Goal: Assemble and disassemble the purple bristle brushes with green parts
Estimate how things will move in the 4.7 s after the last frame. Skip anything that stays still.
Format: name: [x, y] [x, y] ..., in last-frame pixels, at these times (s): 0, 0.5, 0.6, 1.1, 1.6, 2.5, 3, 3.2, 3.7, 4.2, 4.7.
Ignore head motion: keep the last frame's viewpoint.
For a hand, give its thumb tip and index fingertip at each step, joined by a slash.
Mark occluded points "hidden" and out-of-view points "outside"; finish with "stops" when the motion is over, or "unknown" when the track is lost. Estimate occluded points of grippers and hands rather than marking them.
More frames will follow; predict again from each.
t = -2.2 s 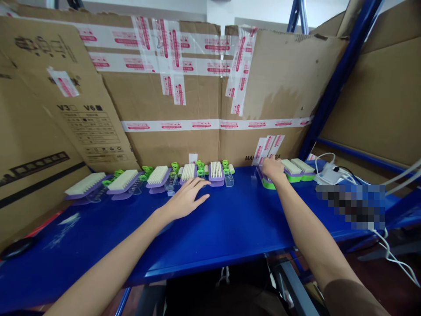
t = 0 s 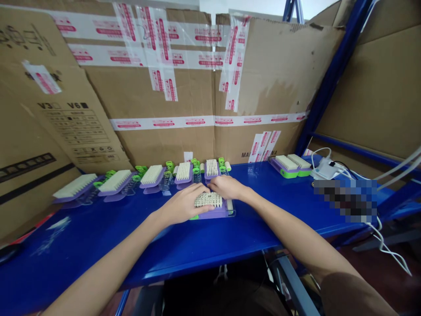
purple and green bristle brush: [210, 205] [210, 204] [210, 204] [210, 205] [210, 204] [209, 204] [211, 204] [210, 204] [210, 204] [202, 188] [193, 181]
clear plastic brush cap: [230, 207] [230, 206] [230, 206] [230, 205] [230, 204] [230, 204] [230, 205] [230, 204] [229, 205] [222, 185] [209, 175]
left hand: [213, 207]/[209, 195] [212, 203]/[208, 198] [212, 205]/[208, 198] [212, 206]/[209, 196] [213, 206]/[209, 196] [211, 221]/[212, 192] [216, 220]/[217, 190] [215, 220]/[216, 188] [216, 217]/[214, 189] [209, 197]/[205, 176] [204, 187]/[195, 168]
right hand: [209, 186]/[211, 192] [210, 185]/[215, 190] [211, 185]/[216, 190] [212, 186]/[216, 191] [213, 186]/[218, 194] [214, 186]/[221, 192] [216, 187]/[220, 191] [216, 187]/[220, 190] [216, 188]/[221, 189] [213, 165]/[215, 169] [202, 169]/[210, 173]

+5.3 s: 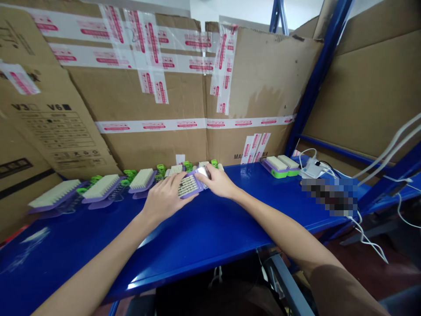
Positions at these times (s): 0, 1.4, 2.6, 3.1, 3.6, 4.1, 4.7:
purple and green bristle brush: [186, 186] [184, 180] [179, 180] [189, 186] [193, 188] [195, 192] [197, 195]
clear plastic brush cap: [203, 177] [219, 163] [236, 182] [236, 183] [236, 181] [234, 180] [237, 183]
left hand: [196, 192]/[187, 173] [194, 188]/[182, 165] [185, 180]/[171, 163] [196, 193]/[185, 168] [198, 199]/[193, 172] [200, 202]/[201, 179] [200, 203]/[205, 182]
right hand: [194, 174]/[203, 176] [214, 160]/[216, 151] [232, 181]/[234, 175] [234, 180]/[234, 174] [238, 182]/[230, 177] [235, 174]/[231, 175] [239, 177]/[230, 175]

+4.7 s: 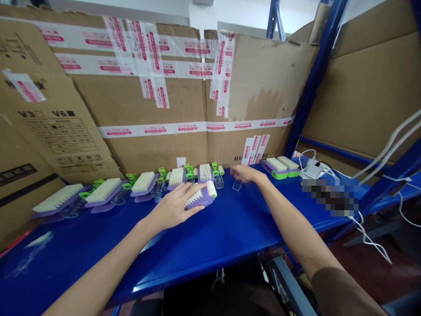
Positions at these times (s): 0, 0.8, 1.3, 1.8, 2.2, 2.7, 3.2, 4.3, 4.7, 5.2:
purple and green bristle brush: [198, 197] [191, 190] [188, 183] [189, 184] [189, 184] [189, 185] [191, 187] [190, 186] [191, 190] [194, 199]
left hand: [202, 204]/[206, 184] [199, 196]/[193, 175] [197, 190]/[189, 172] [196, 191]/[191, 173] [196, 191]/[191, 172] [196, 191]/[192, 173] [198, 193]/[192, 175] [199, 193]/[190, 174] [202, 197]/[192, 174] [199, 193]/[190, 175]
right hand: [240, 179]/[231, 177] [196, 179]/[199, 166] [206, 168]/[203, 170] [203, 167]/[202, 171] [206, 167]/[202, 168] [207, 170]/[202, 168] [202, 173]/[199, 172] [197, 178]/[197, 174] [200, 178]/[194, 174] [196, 181]/[189, 173]

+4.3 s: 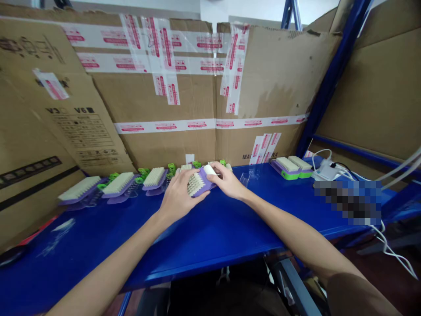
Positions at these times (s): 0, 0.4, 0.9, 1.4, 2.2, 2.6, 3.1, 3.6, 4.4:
purple and green bristle brush: [199, 183] [200, 187] [203, 196] [203, 199] [199, 201] [196, 205] [196, 209] [197, 208] [192, 210]
left hand: [207, 191]/[199, 172] [211, 194]/[201, 171] [208, 190]/[199, 173] [209, 194]/[199, 176] [208, 194]/[202, 180] [211, 200]/[208, 185] [211, 203]/[209, 189] [210, 201]/[204, 186] [217, 194]/[203, 195]
right hand: [206, 176]/[206, 172] [209, 176]/[203, 171] [205, 179]/[198, 171] [201, 183]/[198, 176] [202, 184]/[198, 180] [204, 189]/[206, 187] [205, 191]/[208, 192] [204, 191]/[205, 189] [199, 194]/[209, 194]

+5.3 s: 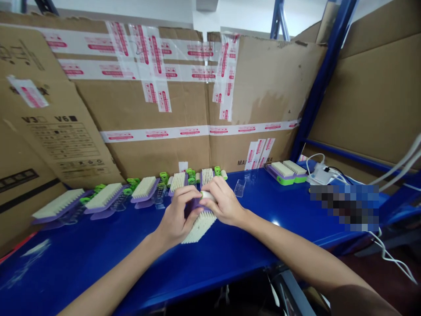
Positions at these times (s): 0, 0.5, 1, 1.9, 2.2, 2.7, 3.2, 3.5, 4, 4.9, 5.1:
purple and green bristle brush: [198, 219] [198, 218] [195, 220] [192, 215] [197, 209] [199, 208] [200, 208] [199, 206] [198, 206] [195, 218] [195, 220]
left hand: [200, 206]/[200, 194] [195, 199]/[199, 190] [196, 199]/[199, 194] [200, 207]/[200, 192] [205, 211]/[200, 186] [211, 215]/[201, 189] [210, 211]/[201, 191] [209, 209]/[200, 190] [209, 210]/[201, 191] [200, 205]/[196, 195] [201, 204]/[194, 194]
right hand: [199, 200]/[200, 195] [202, 200]/[197, 193] [203, 198]/[198, 194] [201, 202]/[199, 195] [204, 195]/[201, 191] [203, 198]/[201, 192] [203, 196]/[203, 192] [207, 192]/[209, 191] [206, 193]/[207, 193] [198, 205]/[197, 196] [198, 204]/[197, 195]

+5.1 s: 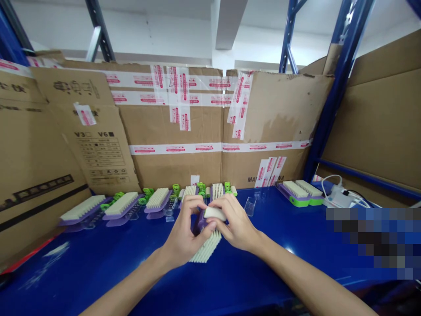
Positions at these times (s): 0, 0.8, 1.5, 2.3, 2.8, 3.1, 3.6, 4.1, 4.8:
purple and green bristle brush: [205, 236] [207, 236] [214, 232] stops
left hand: [211, 220]/[206, 208] [212, 219]/[205, 208] [213, 218]/[204, 209] [212, 217]/[205, 209] [208, 214]/[207, 208] [208, 213]/[206, 209] [207, 214]/[205, 215] [206, 213]/[203, 219] [207, 213]/[202, 220]
right hand: [209, 219]/[208, 210] [211, 217]/[206, 211] [211, 214]/[207, 208] [210, 214]/[206, 209] [212, 214]/[207, 209] [211, 215]/[207, 208] [211, 215]/[206, 210] [211, 214]/[205, 210] [211, 210]/[205, 210]

